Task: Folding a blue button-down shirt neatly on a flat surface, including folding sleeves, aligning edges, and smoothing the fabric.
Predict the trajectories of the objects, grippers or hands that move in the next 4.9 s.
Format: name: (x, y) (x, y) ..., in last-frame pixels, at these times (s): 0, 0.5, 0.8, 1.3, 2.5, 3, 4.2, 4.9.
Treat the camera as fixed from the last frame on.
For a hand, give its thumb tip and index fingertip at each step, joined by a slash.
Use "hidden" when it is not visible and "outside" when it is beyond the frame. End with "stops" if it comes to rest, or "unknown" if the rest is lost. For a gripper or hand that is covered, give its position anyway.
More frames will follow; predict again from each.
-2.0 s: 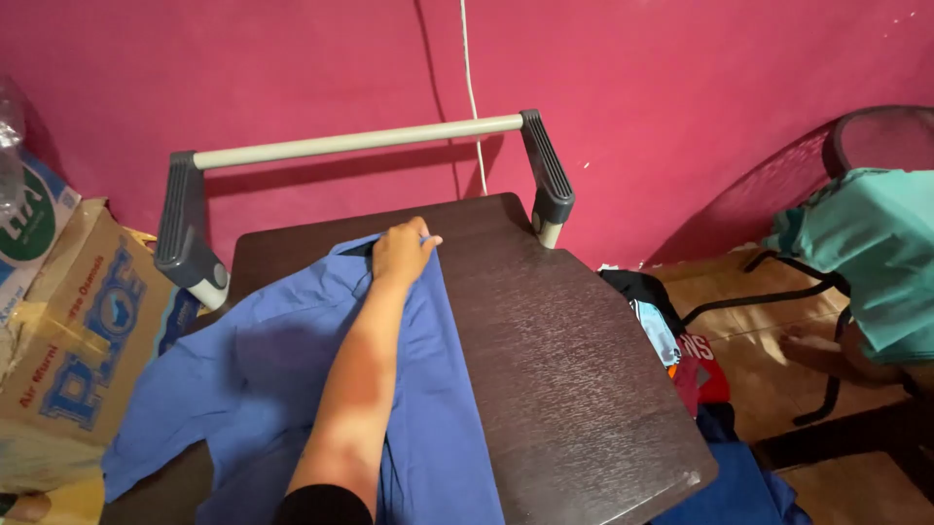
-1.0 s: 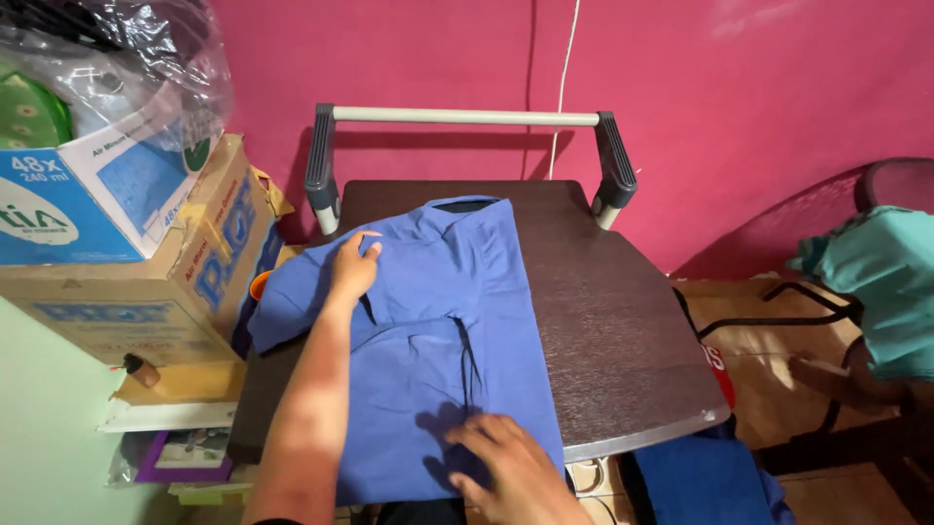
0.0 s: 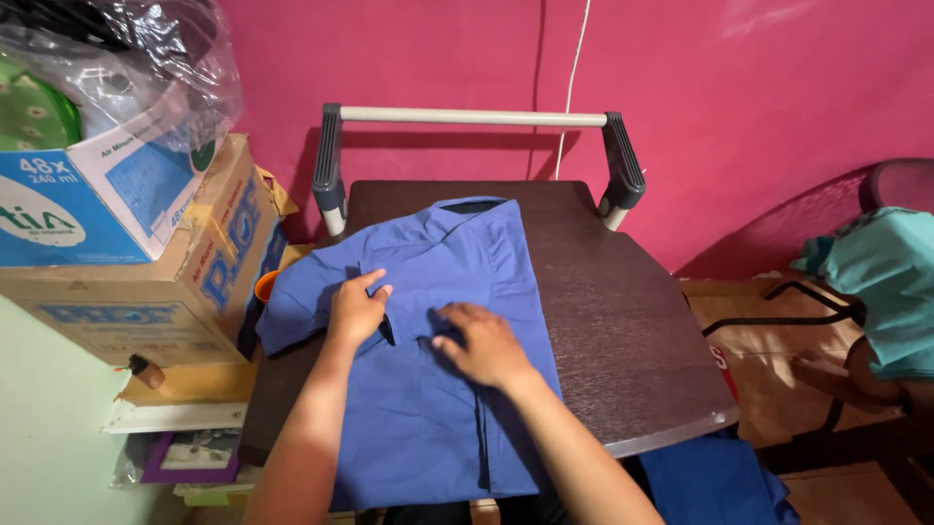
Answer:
blue button-down shirt: (423, 344) (434, 339) (431, 343) (430, 345) (428, 342) (439, 341) (437, 330) (440, 343)
left hand: (388, 287)/(385, 273) (408, 304)/(389, 284) (403, 319)/(393, 293) (389, 295)/(363, 290) (390, 283)/(362, 276) (401, 275)/(388, 265) (519, 380)/(520, 350) (463, 330)/(449, 324)
right hand: (435, 340)/(435, 312) (468, 328)/(477, 299) (467, 329)/(477, 300) (468, 330)/(478, 303) (467, 329)/(477, 300) (478, 248)/(489, 223) (496, 239)/(507, 207) (479, 249)/(499, 224)

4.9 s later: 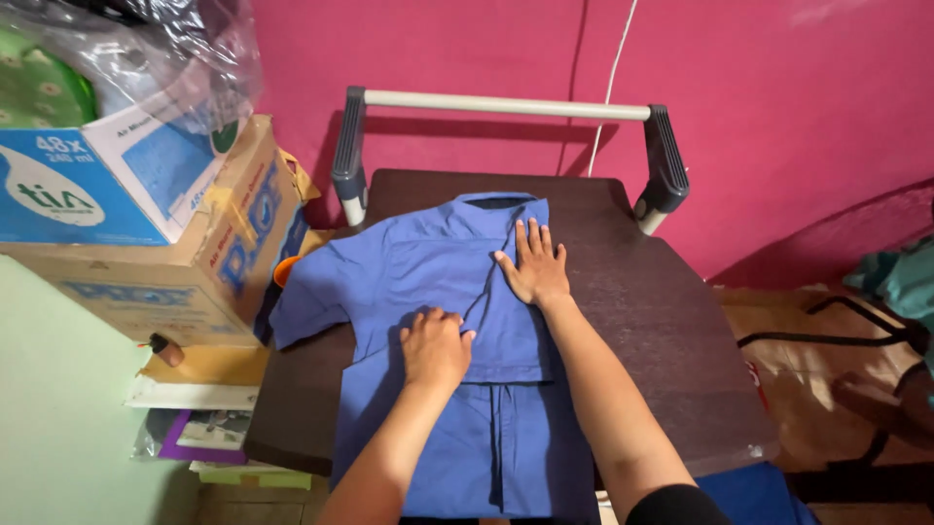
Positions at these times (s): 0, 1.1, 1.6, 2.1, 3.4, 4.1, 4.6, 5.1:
blue button-down shirt: (450, 347) (445, 348) (462, 358) (468, 361) (519, 350) (506, 345) (515, 365) (512, 359)
left hand: (473, 336)/(460, 328) (268, 300)/(271, 334) (367, 251)/(363, 233) (346, 499)/(327, 489) (473, 309)/(464, 316) (461, 221)/(445, 203) (494, 297)/(470, 250) (485, 272)/(481, 250)
right hand: (496, 251)/(519, 224) (503, 243)/(527, 215) (352, 285)/(372, 222) (453, 267)/(454, 260) (591, 271)/(590, 271) (580, 294)/(585, 287) (525, 368)/(513, 356) (527, 373)/(521, 375)

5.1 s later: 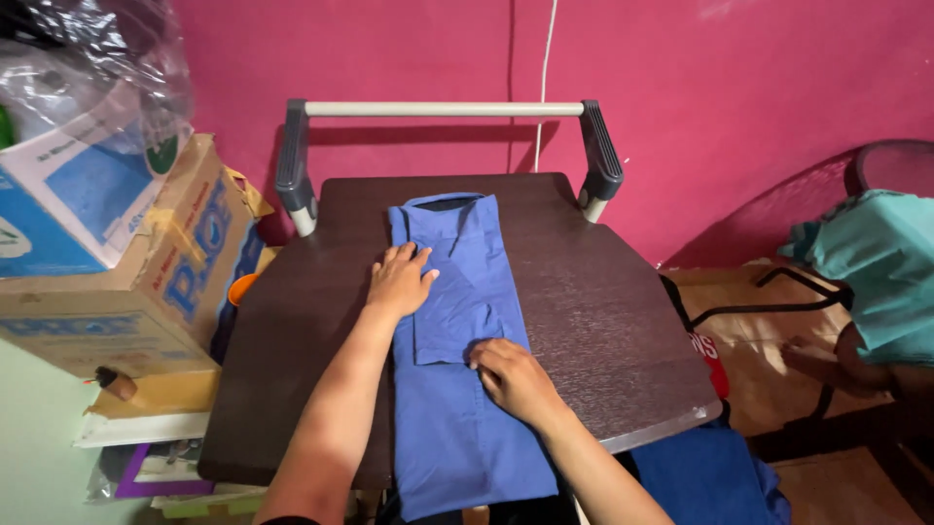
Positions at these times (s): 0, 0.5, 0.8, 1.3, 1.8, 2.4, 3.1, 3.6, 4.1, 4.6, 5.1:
blue button-down shirt: (464, 354) (461, 351) (462, 353) (464, 354) (464, 350) (460, 340) (463, 326) (465, 321) (470, 330) (465, 348) (465, 365)
left hand: (433, 272)/(429, 251) (465, 326)/(453, 294) (468, 342)/(455, 309) (436, 255)/(418, 235) (402, 211)/(390, 196) (403, 204)/(395, 201) (401, 202)/(386, 198) (416, 214)/(396, 194) (413, 251)/(393, 231) (443, 335)/(429, 308) (456, 447)/(458, 405)
right hand: (477, 366)/(471, 369) (510, 352)/(499, 349) (499, 363)/(495, 349) (488, 377)/(468, 346) (486, 381)/(463, 344) (510, 304)/(488, 297) (496, 201)/(498, 200) (501, 198)/(498, 200) (521, 226)/(535, 213) (497, 329)/(501, 310) (536, 448)/(531, 412)

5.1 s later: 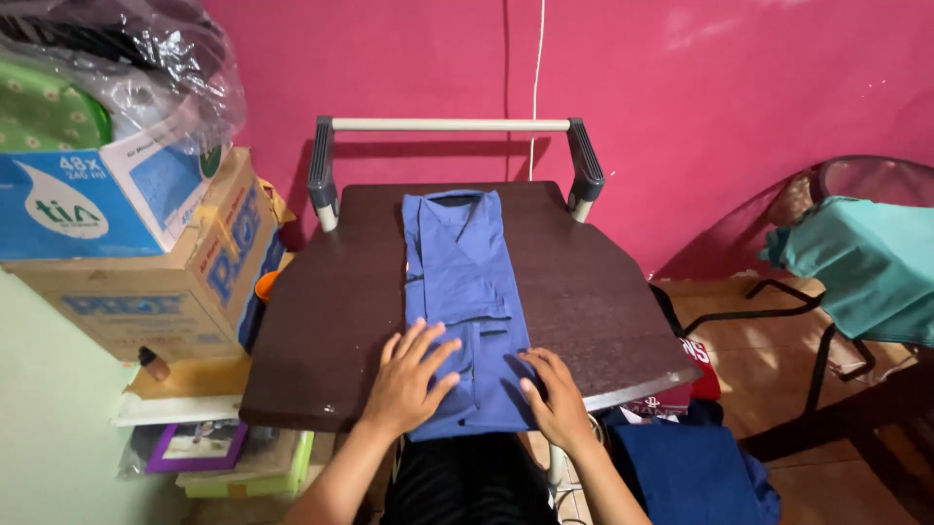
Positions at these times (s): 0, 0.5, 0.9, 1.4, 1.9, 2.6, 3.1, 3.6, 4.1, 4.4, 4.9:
blue button-down shirt: (464, 314) (464, 322) (466, 330) (466, 344) (472, 366) (476, 402) (459, 314) (468, 321) (467, 327) (472, 332) (474, 337)
left hand: (456, 375)/(458, 344) (468, 458)/(484, 419) (424, 447)/(449, 424) (399, 436)/(438, 417) (393, 425)/(442, 402) (409, 442)/(444, 417) (440, 321)/(416, 340) (446, 335)/(439, 317) (417, 330)/(399, 310) (427, 374)/(406, 335) (426, 408)/(422, 366)
right hand: (523, 380)/(520, 356) (520, 435)/(507, 409) (548, 425)/(529, 412) (551, 422)/(535, 406) (552, 432)/(518, 392) (530, 438)/(509, 413) (508, 320)/(506, 327) (506, 309)/(512, 305) (513, 309)/(517, 302) (530, 333)/(542, 318) (543, 387)/(545, 363)

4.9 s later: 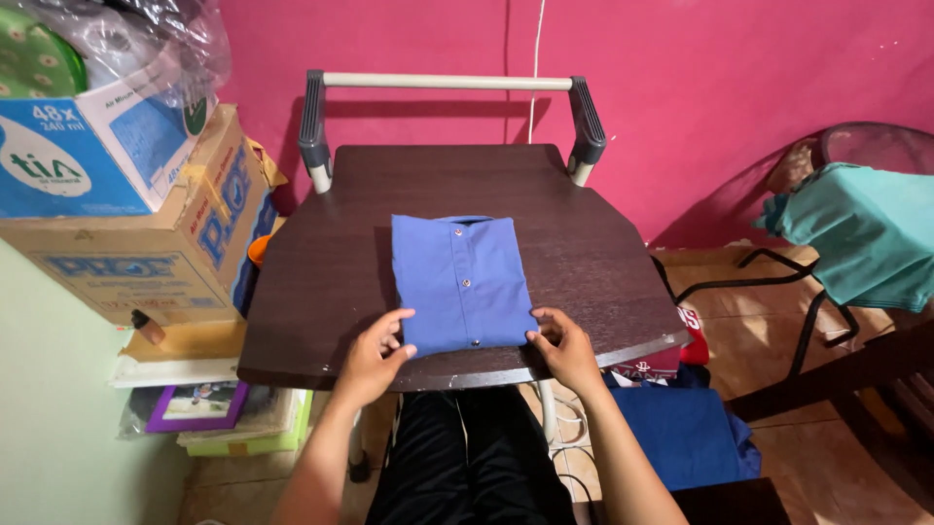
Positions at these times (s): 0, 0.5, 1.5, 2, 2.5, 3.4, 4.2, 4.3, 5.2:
blue button-down shirt: (463, 284) (459, 290) (458, 295) stops
left hand: (414, 353)/(411, 313) (405, 350)/(407, 304) (390, 372)/(408, 335) (408, 238)/(383, 222) (407, 253)/(393, 241) (446, 289)/(424, 267) (392, 256)/(380, 235) (393, 254)/(375, 229) (459, 292)/(442, 263)
right hand: (531, 336)/(533, 313) (532, 346)/(535, 317) (526, 352)/(531, 320) (492, 242)/(519, 224) (514, 255)/(516, 253) (481, 271)/(491, 246) (504, 248)/(506, 237) (504, 248)/(509, 230) (471, 288)/(472, 261)

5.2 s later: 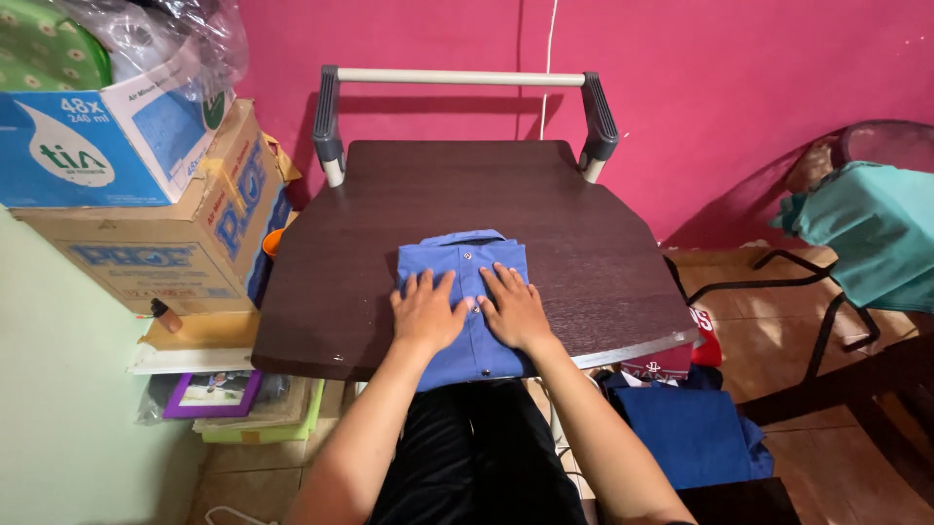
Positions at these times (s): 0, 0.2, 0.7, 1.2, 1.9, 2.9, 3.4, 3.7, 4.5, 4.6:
blue button-down shirt: (467, 309) (471, 312) (474, 319) (468, 222) (452, 280) (455, 278) (453, 279) (450, 279) (459, 293) (458, 290)
left hand: (468, 299)/(451, 269) (456, 272)/(434, 241) (429, 275)/(421, 255) (404, 264)/(410, 205) (409, 315)/(393, 310) (401, 304)/(388, 287) (473, 312)/(449, 282) (470, 309)/(447, 281) (472, 274)/(465, 247) (473, 275)/(465, 248)
right hand: (480, 295)/(482, 267) (485, 274)/(492, 244) (503, 259)/(503, 241) (549, 240)/(547, 211) (514, 305)/(521, 290) (528, 295)/(531, 279) (475, 315)/(478, 279) (471, 312)/(474, 280) (505, 261)/(510, 256) (501, 271)/(515, 258)

